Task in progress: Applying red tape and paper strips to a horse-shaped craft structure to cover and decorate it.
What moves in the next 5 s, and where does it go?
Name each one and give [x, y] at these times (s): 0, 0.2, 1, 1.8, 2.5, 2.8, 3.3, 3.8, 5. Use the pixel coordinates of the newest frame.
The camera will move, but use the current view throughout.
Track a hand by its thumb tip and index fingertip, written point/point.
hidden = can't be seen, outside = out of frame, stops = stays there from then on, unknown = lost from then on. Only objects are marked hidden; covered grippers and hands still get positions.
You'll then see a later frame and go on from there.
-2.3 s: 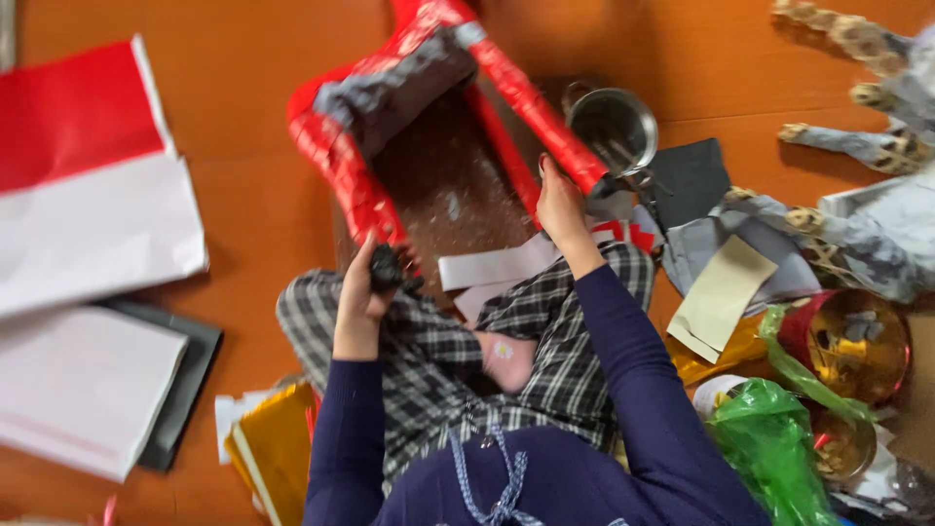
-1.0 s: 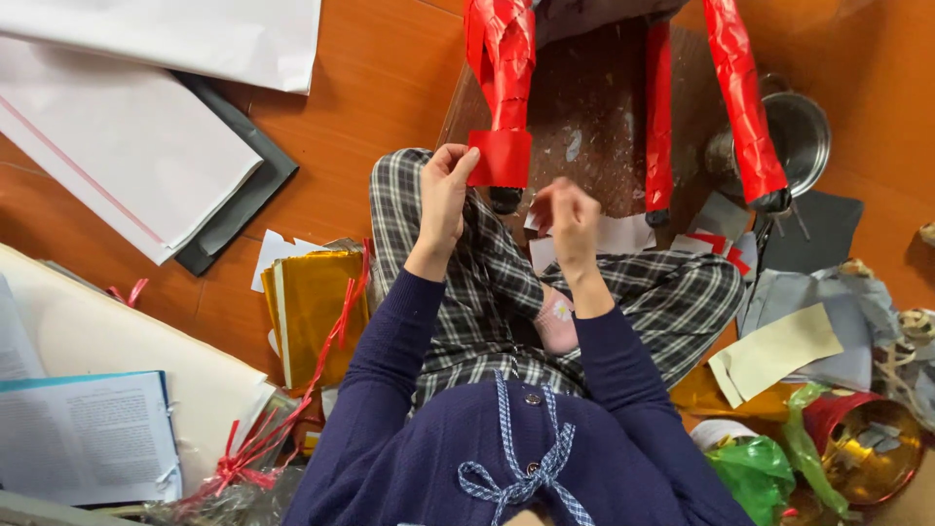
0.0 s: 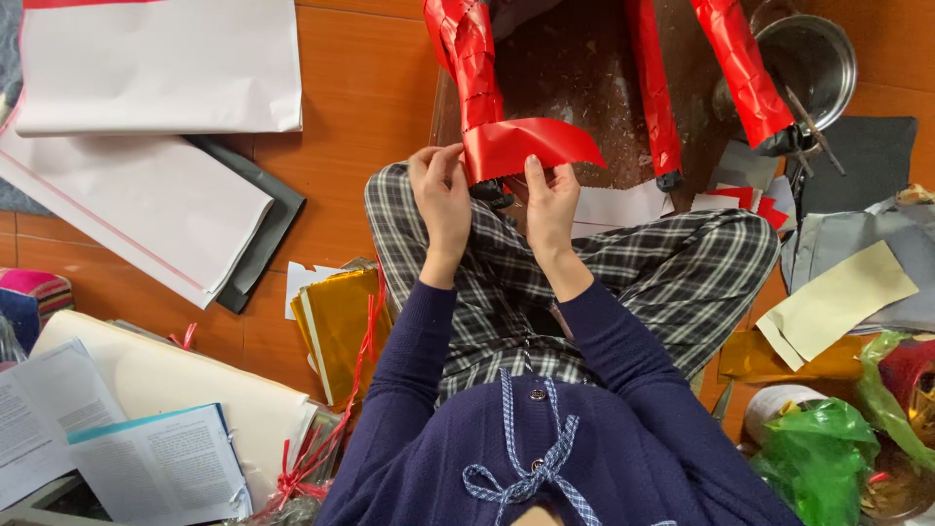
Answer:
red paper horse figure: [562, 29] [562, 29] [552, 38] [541, 35] [539, 16] [534, 20] [548, 4] [558, 16] outside
red paper strip with white back: [529, 146] [532, 146] [493, 153] [480, 155] [450, 136] [470, 131] [490, 127] [493, 129] [492, 106]
left hand: [452, 160]/[456, 145] [483, 152]/[466, 136] [502, 155]/[494, 155] [451, 145]/[498, 142] [433, 135]/[369, 101] [475, 128]/[446, 75] [493, 121]/[480, 120] [505, 127]/[491, 125] [528, 156]/[504, 106]
right hand: [522, 156]/[524, 153] [526, 164]/[529, 156] [549, 151]/[521, 157] [455, 136]/[485, 102] [444, 145]/[489, 89] [466, 147]/[472, 139] [499, 124]/[493, 118] [509, 124]/[505, 123] [721, 148]/[710, 144]

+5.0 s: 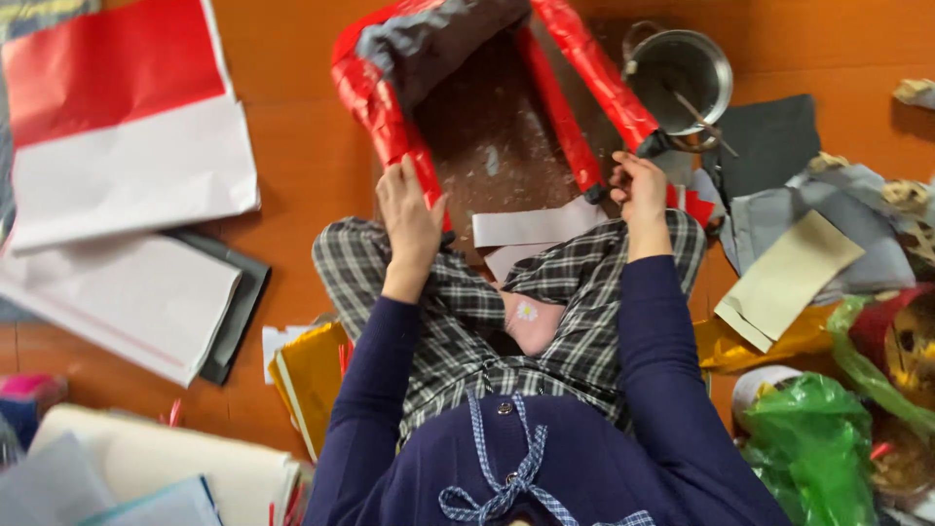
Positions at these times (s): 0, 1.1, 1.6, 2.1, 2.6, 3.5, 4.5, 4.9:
red paper horse figure: [446, 51] [426, 61] [426, 61] [426, 61] [416, 55] [424, 60] stops
red paper strip with white back: [400, 161] [389, 188] [398, 187] [402, 190] [400, 186] [406, 191] hidden hidden
red paper strip with white back: [533, 225] [533, 225] [533, 225] [533, 225] [533, 225] [533, 225] [496, 232] [496, 208]
thin glue brush: [701, 123] [465, 147] [677, 95] [656, 107] stops
left hand: [445, 197]/[409, 158] [401, 220]/[371, 163] [374, 186]/[365, 158] [363, 191]/[361, 165] [409, 185]/[384, 170] [412, 194]/[376, 169] [357, 204]/[370, 185] [352, 203]/[371, 185]
right hand: [623, 158]/[614, 157] [501, 203]/[484, 182] [661, 116]/[663, 107] [411, 160]/[419, 174] [414, 159]/[417, 176] [387, 138]/[389, 137] [492, 232]/[501, 216] [500, 202]/[503, 207]

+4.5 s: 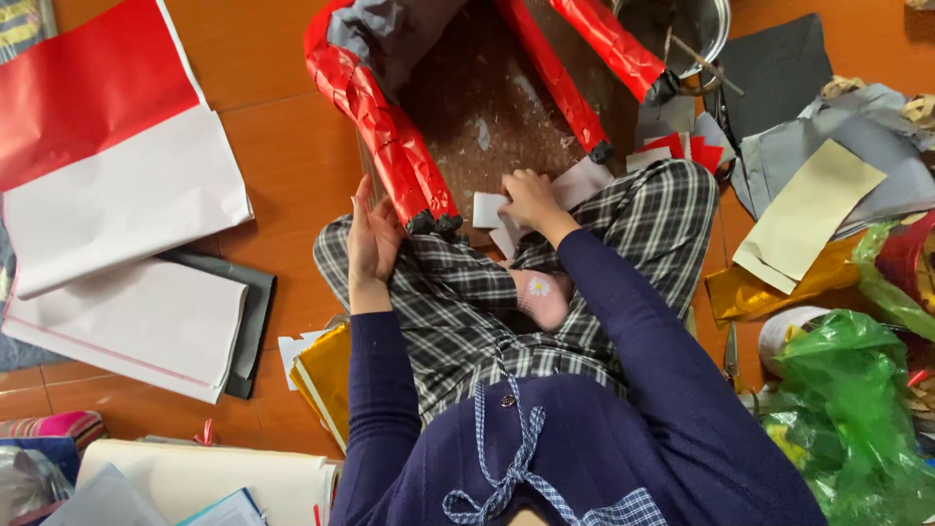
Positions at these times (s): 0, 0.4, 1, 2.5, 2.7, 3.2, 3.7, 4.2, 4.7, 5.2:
red paper horse figure: [424, 37] [424, 37] [424, 37] [424, 37] [424, 37] [396, 22] [384, 26] [381, 28] [393, 25] [396, 18]
red paper strip with white back: [504, 207] [501, 181] [495, 171] [285, 190] [287, 207] [330, 168] [356, 144] [325, 165] [292, 179] [251, 155]
left hand: [356, 198]/[366, 176] [350, 198]/[366, 177] [352, 195]/[371, 173] [324, 202]/[312, 189] [357, 181]/[347, 171] [375, 178]/[354, 160] [380, 157]/[368, 155] [369, 167]/[381, 164] [365, 173]/[365, 158] [312, 155]/[233, 152]
right hand: [499, 208]/[506, 189] [503, 175]/[507, 180] [496, 182]/[492, 176] [375, 186]/[340, 187] [386, 197]/[344, 173] [392, 152]/[398, 171] [411, 144]/[422, 156] [361, 143]/[384, 130] [357, 144]/[370, 152] [352, 142]/[361, 146]

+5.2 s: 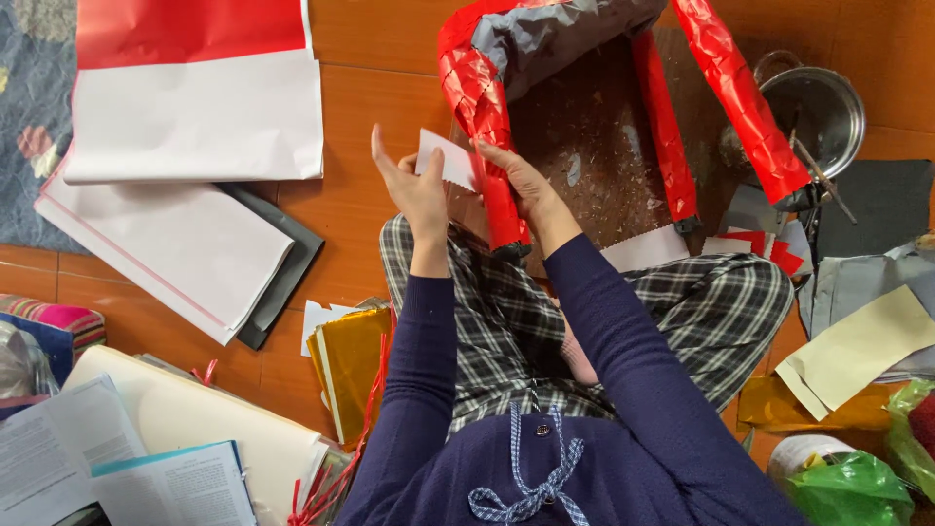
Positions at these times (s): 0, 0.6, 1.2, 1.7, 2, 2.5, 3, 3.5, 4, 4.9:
red paper horse figure: [558, 37] [562, 25] [550, 14] [545, 12] [566, 19] [566, 19] [566, 19] [566, 19] [566, 19] [558, 40]
red paper strip with white back: [453, 161] [483, 129] [463, 132] [460, 128] [474, 132] [482, 138] [479, 142] [484, 142] [481, 125] [508, 141]
thin glue brush: [793, 134] hidden hidden [717, 175] [626, 183] [497, 183] [530, 180] [862, 75] hidden hidden
left hand: [437, 147]/[366, 121] [494, 136]/[469, 98] [493, 145]/[478, 119] [469, 130]/[466, 107] [470, 139]/[467, 113] [493, 172]/[471, 130] [491, 174]/[467, 125] [485, 176]/[473, 123] [457, 168]/[458, 112] [510, 167]/[501, 151]
right hand: [477, 145]/[475, 148] [675, 176]/[696, 147] [783, 199]/[788, 197] [714, 188]/[698, 185] [642, 229]/[631, 222] [556, 214]/[541, 201] [579, 215]/[564, 198] [854, 147]/[855, 144] [578, 153]/[579, 162] [535, 122]/[530, 136]

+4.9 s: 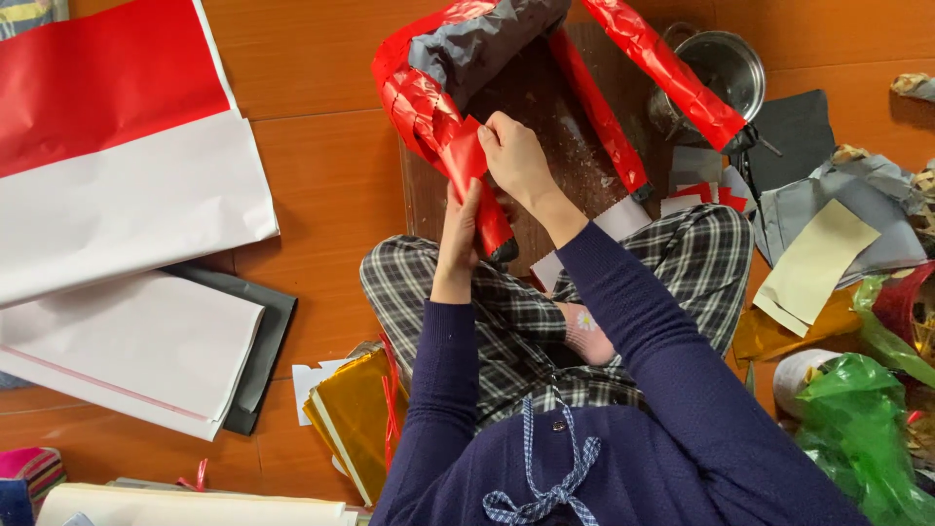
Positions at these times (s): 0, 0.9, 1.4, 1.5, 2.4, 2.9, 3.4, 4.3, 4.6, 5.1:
left hand: [473, 176]/[457, 165] [469, 182]/[447, 170] [469, 181]/[447, 168] [469, 181]/[447, 169] [472, 179]/[436, 166] [478, 180]/[438, 157] [490, 187]/[437, 167] [462, 201]/[439, 185] [476, 206]/[492, 202] [408, 210]/[468, 192]
right hand: [485, 129]/[483, 144] [485, 141]/[481, 153] [485, 145]/[480, 156] [480, 145]/[478, 159] [473, 136]/[461, 142] [455, 115]/[432, 146] [452, 121]/[462, 103] [513, 164]/[504, 163] [524, 224]/[505, 236] [584, 167]/[532, 183]

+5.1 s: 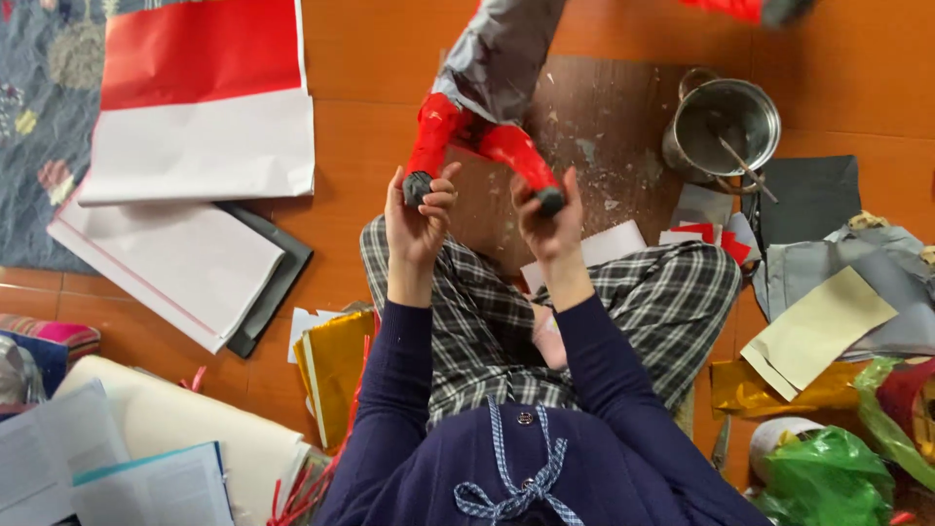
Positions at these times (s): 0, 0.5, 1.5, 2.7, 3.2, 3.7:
blue-covered booklet: [153, 487] [153, 487] [153, 487] [204, 442] [402, 281] [439, 304]
left hand: [399, 170]/[452, 165] [445, 213]/[467, 218] [257, 353]/[264, 358] [129, 474]/[88, 456] unknown
right hand: [567, 168]/[520, 176] [531, 122]/[541, 117] [584, 206]/[591, 209] [561, 239]/[558, 237] [469, 309]/[463, 284] [489, 251]/[497, 259]

